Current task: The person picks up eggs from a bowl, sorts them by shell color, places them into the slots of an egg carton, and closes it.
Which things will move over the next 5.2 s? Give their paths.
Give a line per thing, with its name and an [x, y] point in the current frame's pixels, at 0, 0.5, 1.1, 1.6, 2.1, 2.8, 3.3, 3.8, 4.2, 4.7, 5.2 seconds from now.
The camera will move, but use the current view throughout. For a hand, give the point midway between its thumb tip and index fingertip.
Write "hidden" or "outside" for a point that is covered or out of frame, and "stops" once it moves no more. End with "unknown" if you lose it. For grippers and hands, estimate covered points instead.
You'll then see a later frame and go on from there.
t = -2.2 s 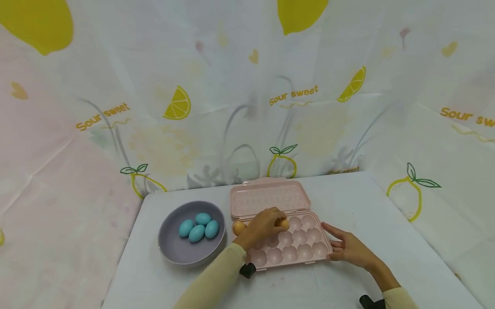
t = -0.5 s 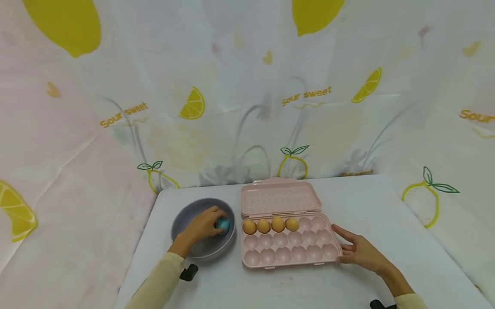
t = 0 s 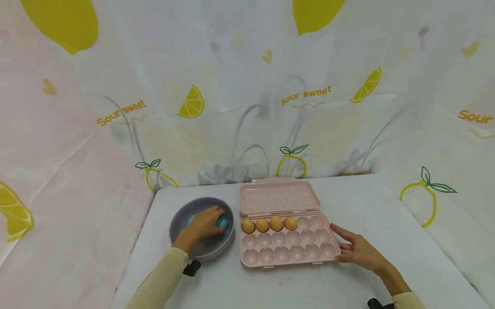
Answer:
blue egg: [221, 224] [221, 224] [221, 224] [222, 221] [224, 214] [242, 208] [249, 220] [249, 230] [250, 236] [250, 241] [250, 241]
left hand: [221, 225] [219, 228] [219, 228] [220, 223] [225, 215] [241, 211] [248, 223] [247, 235] [249, 241] [250, 245] [250, 245]

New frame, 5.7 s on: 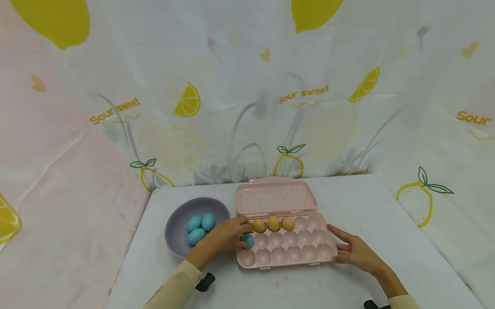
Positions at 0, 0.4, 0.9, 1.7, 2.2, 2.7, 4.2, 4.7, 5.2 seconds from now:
blue egg: [196, 236] [196, 236] [197, 235] [197, 233] [197, 233] [200, 231] [252, 229] [260, 236] [261, 239]
left hand: [246, 242] [236, 231] [215, 229] [191, 237] [191, 237] [199, 233] [252, 232] [258, 239] [259, 242]

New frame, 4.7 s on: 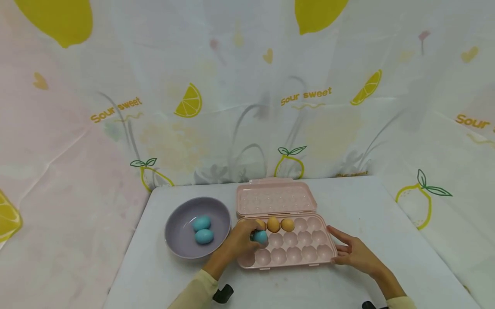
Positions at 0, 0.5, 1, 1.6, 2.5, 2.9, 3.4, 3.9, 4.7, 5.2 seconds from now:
blue egg: [204, 236] [204, 236] [204, 236] [204, 236] [207, 238] [207, 235] [207, 235] [207, 234] [216, 222] [234, 215]
left hand: [258, 240] [259, 243] [259, 242] [252, 236] [205, 235] [202, 236] [201, 239] [204, 235] [214, 223] [233, 217]

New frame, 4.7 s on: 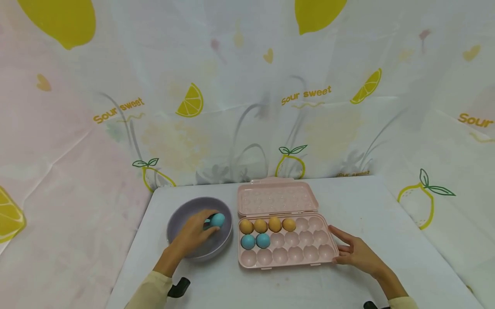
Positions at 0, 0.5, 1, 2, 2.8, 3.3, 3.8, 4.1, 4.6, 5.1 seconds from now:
blue egg: [217, 221] [234, 214] [253, 213] [270, 227] [277, 239] stops
left hand: [215, 223] [234, 216] [251, 215] [270, 230] [275, 239] [273, 238] [266, 231] [249, 219] [213, 217] [196, 220]

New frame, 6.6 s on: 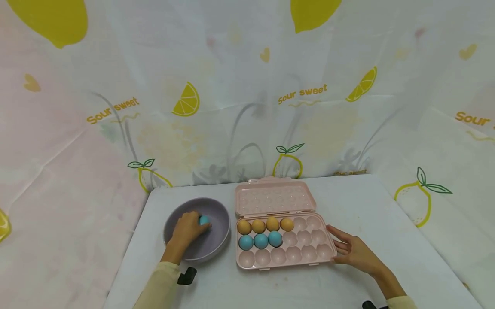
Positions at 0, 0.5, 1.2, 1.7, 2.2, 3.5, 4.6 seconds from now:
blue egg: [203, 221] [209, 216] [219, 215] [211, 220] [211, 223] [221, 224] [231, 224]
left hand: [201, 226] [210, 216] [220, 215] [214, 220] [215, 223] [223, 223] [232, 225]

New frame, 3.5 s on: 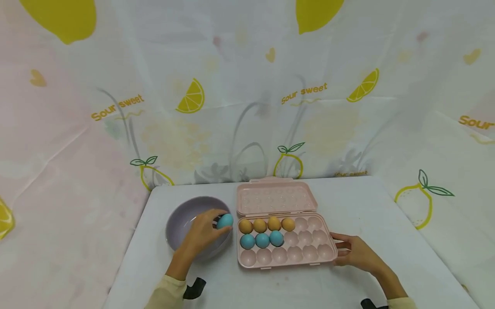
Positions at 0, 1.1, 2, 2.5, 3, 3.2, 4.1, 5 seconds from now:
blue egg: [225, 222] [235, 224] [241, 224] [262, 226] [275, 228] [277, 229] [289, 233] [291, 237]
left hand: [225, 222] [234, 224] [242, 224] [263, 226] [276, 229] [278, 230] [291, 236] [292, 239]

